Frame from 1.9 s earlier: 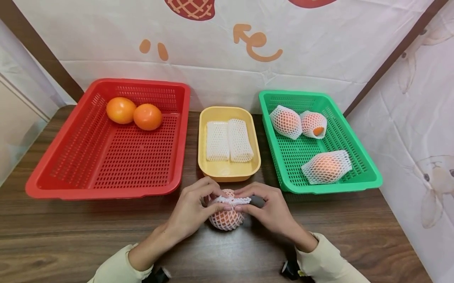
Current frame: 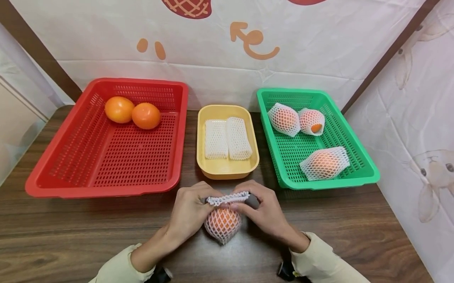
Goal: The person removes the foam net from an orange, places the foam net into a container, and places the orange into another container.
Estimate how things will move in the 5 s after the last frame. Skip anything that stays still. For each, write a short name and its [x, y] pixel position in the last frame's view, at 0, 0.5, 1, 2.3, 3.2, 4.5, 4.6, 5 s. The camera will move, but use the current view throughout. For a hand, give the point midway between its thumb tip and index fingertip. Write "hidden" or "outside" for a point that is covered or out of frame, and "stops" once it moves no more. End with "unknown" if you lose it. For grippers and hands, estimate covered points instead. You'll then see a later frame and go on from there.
left hand: [215, 200] [217, 201] [216, 203] [217, 206] [223, 205] [221, 202] [221, 205] [217, 205]
right hand: [222, 200] [223, 202] [231, 195] [226, 200] [229, 197] [227, 197] stops

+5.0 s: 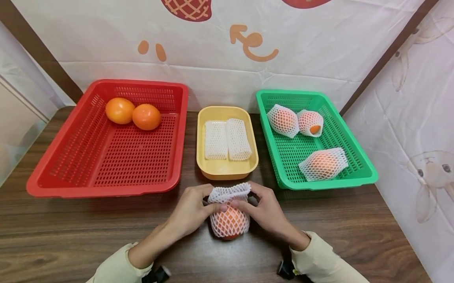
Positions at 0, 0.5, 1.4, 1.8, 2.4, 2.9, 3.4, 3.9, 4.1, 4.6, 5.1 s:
white foam net: [229, 209] [228, 208] [226, 203] [228, 204] [227, 205] [227, 203] [227, 202] [228, 200] [229, 200] [226, 197] [229, 196]

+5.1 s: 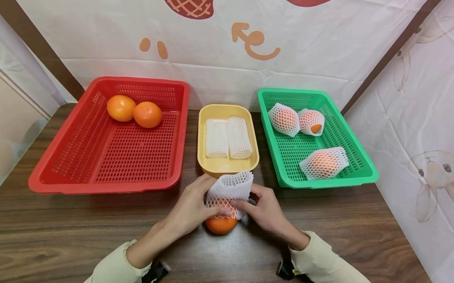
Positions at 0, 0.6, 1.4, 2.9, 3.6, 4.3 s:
orange: [221, 217] [224, 218] [209, 210] [125, 122] [113, 117] [114, 115]
white foam net: [229, 194] [235, 181] [231, 147] [217, 132] stops
left hand: [221, 200] [219, 210] [206, 207] [118, 117] [107, 111] [109, 108]
right hand: [222, 196] [230, 185] [228, 148] [215, 125] [220, 116] [281, 92]

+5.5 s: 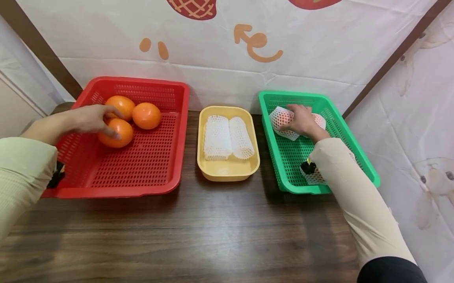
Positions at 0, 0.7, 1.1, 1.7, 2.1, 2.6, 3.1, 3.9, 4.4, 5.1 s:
orange: [285, 122] [284, 122] [288, 115] [282, 111] [264, 124] [242, 149] [226, 181] [215, 211] stops
white foam net: [284, 123] [283, 123] [287, 116] [281, 112] [264, 125] [241, 149] [226, 183] [215, 212] stops
left hand: [113, 127] [113, 112] [126, 108] [142, 112] [159, 124] [184, 151] [204, 179] [207, 204] [207, 204] [204, 207]
right hand: [273, 116] [273, 119] [278, 112] [275, 108] [258, 124] [236, 150] [223, 181] [209, 205] [213, 202] [214, 200]

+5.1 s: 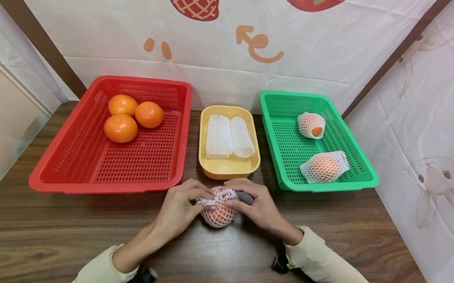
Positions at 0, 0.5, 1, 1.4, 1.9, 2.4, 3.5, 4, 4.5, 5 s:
orange: [219, 208] [219, 210] [222, 210] [218, 213] [226, 212] [219, 216] [226, 223] [218, 221] [224, 215] [223, 221]
white foam net: [218, 207] [221, 208] [223, 209] [219, 211] [227, 210] [220, 211] [226, 219] [220, 215] [225, 209] [222, 213]
left hand: [207, 204] [214, 200] [211, 201] [202, 197] [216, 203] [209, 200] [214, 207] [209, 201] [217, 203] [209, 206]

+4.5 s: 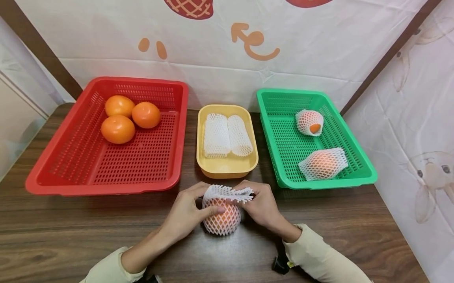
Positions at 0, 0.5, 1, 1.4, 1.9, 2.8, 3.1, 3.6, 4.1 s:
white foam net: [223, 208] [221, 212] [221, 212] [224, 208] [220, 205] [222, 199] [223, 199] [227, 193] [226, 191]
left hand: [215, 202] [207, 205] [211, 201] [212, 203] [207, 198] [210, 197] [209, 196] [215, 201] [212, 197]

